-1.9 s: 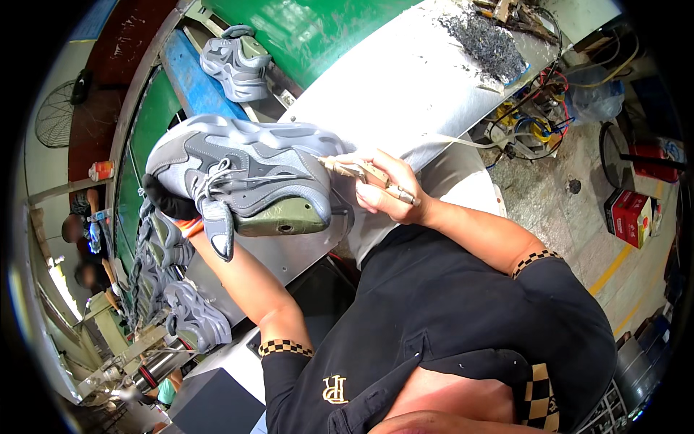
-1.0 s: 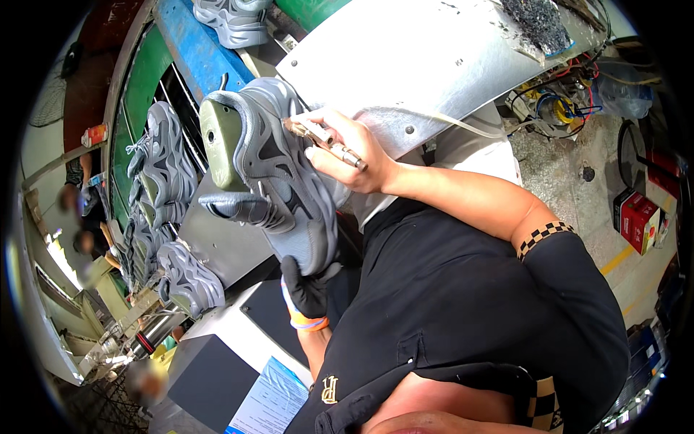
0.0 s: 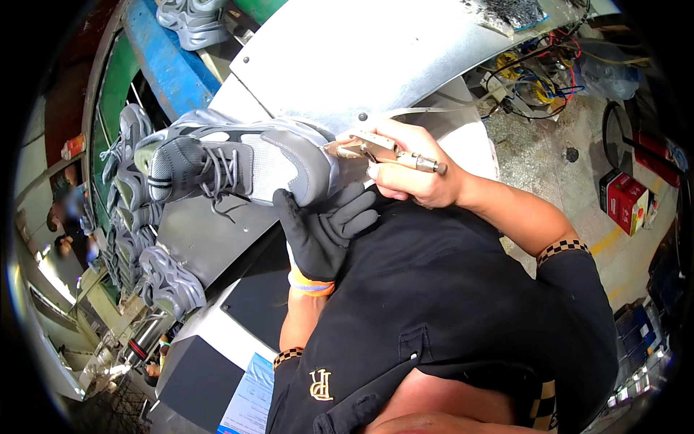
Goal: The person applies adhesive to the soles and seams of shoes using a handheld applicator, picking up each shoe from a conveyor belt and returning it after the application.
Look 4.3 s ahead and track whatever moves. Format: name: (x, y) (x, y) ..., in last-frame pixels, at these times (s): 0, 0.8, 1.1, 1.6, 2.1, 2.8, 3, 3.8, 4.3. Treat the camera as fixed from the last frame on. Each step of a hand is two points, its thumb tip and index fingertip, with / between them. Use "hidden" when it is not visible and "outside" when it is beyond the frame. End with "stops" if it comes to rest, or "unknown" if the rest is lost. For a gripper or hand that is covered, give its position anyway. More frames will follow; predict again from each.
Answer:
metal adhesive applicator gun: (382, 152) (354, 128) (444, 13) (454, 4) (487, 12) (494, 8) (501, 13) (521, 63) (255, 125)
gray sneaker: (239, 165) (222, 151) (230, 140) outside hidden hidden hidden hidden hidden
gray sneaker: (128, 152) (128, 152) (128, 152) (128, 152) (128, 152) (197, 158) (236, 168) (143, 326) (131, 237)
left hand: (273, 193)/(340, 173) (262, 110)/(335, 83) (193, 277)/(177, 234) (172, 85)/(162, 50) outside (238, 191)/(222, 176) (310, 224)/(283, 176) (164, 289)/(71, 288) (102, 243)/(64, 160)
right hand: (377, 171)/(346, 150) (345, 130)/(317, 90) (426, 21)/(414, 11) (443, 9)/outside (478, 9)/outside outside outside (504, 52)/(493, 16) (261, 208)/(208, 65)

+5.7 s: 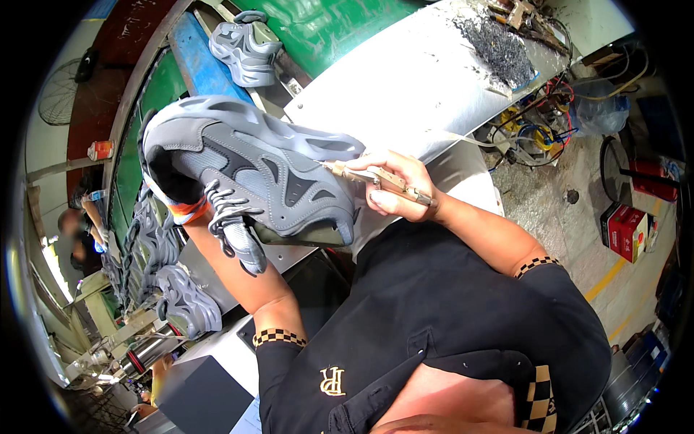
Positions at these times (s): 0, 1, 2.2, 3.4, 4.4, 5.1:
metal adhesive applicator gun: (380, 181) (331, 187) (376, 198) (440, 164) (472, 73) (494, 80)
gray sneaker: (255, 174) (270, 222) (290, 193) (314, 167) (319, 147) outside
left hand: (160, 149)/(168, 117) (264, 297)/(272, 275) (311, 247)/(351, 230) (375, 134)/(428, 140) (278, 233)/(254, 202) outside
right hand: (375, 195)/(352, 165) (325, 199)/(310, 174) (372, 208)/(351, 183) (430, 173)/(422, 138) (462, 82)/(450, 56) (487, 81)/(486, 58)

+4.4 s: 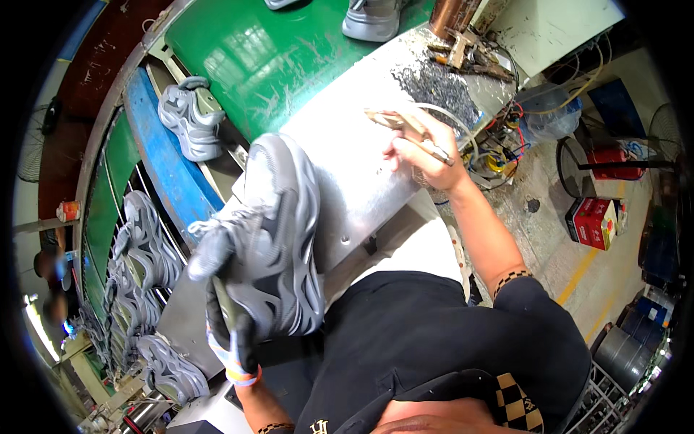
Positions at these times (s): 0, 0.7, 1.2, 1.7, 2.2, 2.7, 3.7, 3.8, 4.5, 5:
metal adhesive applicator gun: (410, 132) (434, 133) (425, 124) (416, 119) (430, 186) (205, 307) (297, 260) (304, 264) (312, 261) (277, 265)
gray sneaker: (266, 239) (215, 28) stops
gray sneaker: (146, 239) (146, 239) (153, 227) (146, 326) (206, 360) (184, 354) (185, 296) (186, 295) (214, 282) (224, 288)
left hand: (244, 315)/(217, 285) (215, 24)/(208, 26) (143, 177)/(126, 183) (131, 332)/(101, 343) (172, 348)/(108, 299) (157, 315)/(104, 239) (105, 266)/(99, 206) (102, 266)/(99, 207) (141, 312)/(149, 275) (217, 361)/(224, 341)
right hand: (400, 145)/(386, 117) (426, 136)/(425, 108) (416, 128)/(412, 99) (409, 119)/(403, 91) (426, 197)/(409, 162) (225, 324)/(152, 300) (299, 275)/(269, 248) (304, 278)/(276, 251) (307, 273)/(283, 250) (271, 275)/(252, 252)

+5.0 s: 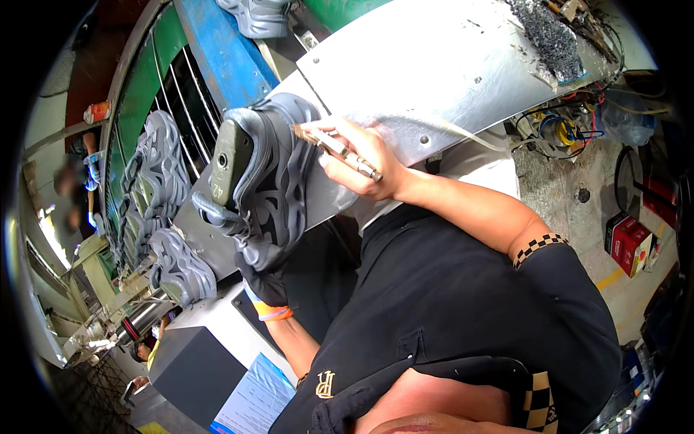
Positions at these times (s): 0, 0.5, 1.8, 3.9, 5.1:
metal adhesive applicator gun: (338, 151) (336, 153) (421, 191) (525, 66) (563, 69)
gray sneaker: (260, 179) (274, 180) (288, 167) outside outside
gray sneaker: (256, 16) (256, 16) (256, 16) (256, 16) (245, 87)
left hand: (234, 260)/(247, 239) (276, 257)/(302, 235) (321, 211)/(385, 206) outside (140, 118)/(122, 109)
right hand: (328, 162)/(311, 130) (327, 166)/(311, 134) (414, 202)/(393, 174) (516, 74)/(509, 42) (552, 63)/(552, 40)

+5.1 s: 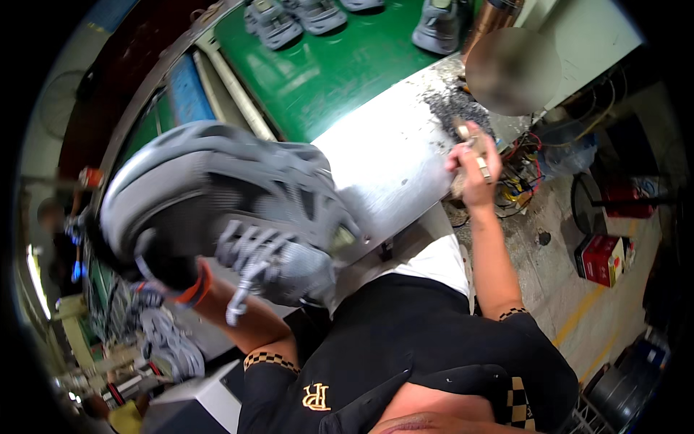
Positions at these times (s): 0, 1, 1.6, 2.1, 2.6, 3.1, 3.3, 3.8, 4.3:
metal adhesive applicator gun: (473, 150) (322, 214) (345, 225) (351, 234) (353, 232) (323, 231) (305, 235) (302, 234) (342, 262)
gray sneaker: (233, 212) (249, 231) (245, 216) (248, 217) (245, 225) (247, 239) (247, 255) (259, 258) (264, 251)
left hand: (167, 228)/(148, 214) (188, 214)/(176, 139) (164, 174)/(171, 134) (153, 174)/(167, 143) (153, 195)/(166, 168) (195, 282)/(200, 264) (225, 321)/(234, 304) (271, 319)/(291, 304) (281, 301)/(314, 287)
right hand: (461, 149)/(462, 127) (316, 234)/(282, 184) (338, 238)/(319, 205) (346, 250)/(326, 217) (352, 246)/(331, 219) (313, 241)/(300, 216) (298, 242)/(286, 218) (291, 244)/(278, 226) (336, 273)/(318, 255)

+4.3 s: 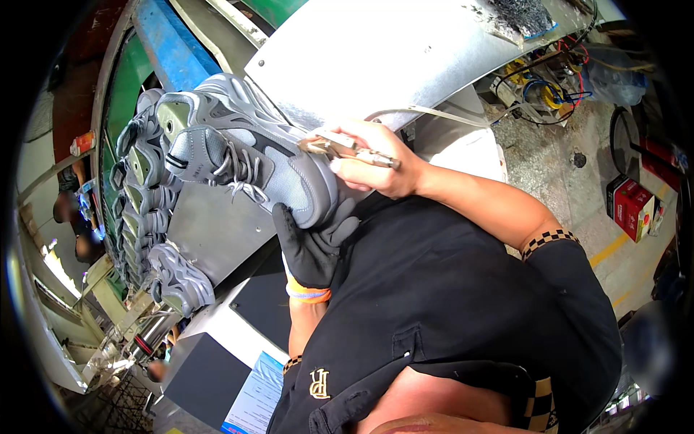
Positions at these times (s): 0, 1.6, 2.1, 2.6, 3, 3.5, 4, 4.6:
metal adhesive applicator gun: (347, 151) (494, 27) (513, 39) (514, 36) (505, 28) (506, 90) (184, 15) (351, 90)
gray sneaker: (247, 150) (257, 80) hidden hidden hidden hidden hidden hidden
gray sneaker: (144, 141) (144, 141) (144, 141) (183, 143) (154, 181) (266, 124) (264, 116) (233, 104)
left hand: (274, 209)/(318, 186) (186, 159)/(182, 132) unknown
right hand: (339, 167)/(314, 144) (485, 28)/(473, 1) (507, 40)/(507, 12) (508, 37)/(516, 12) (492, 20)/outside (495, 100)/(473, 56) (186, 129)/(100, 61) (347, 110)/(312, 59)

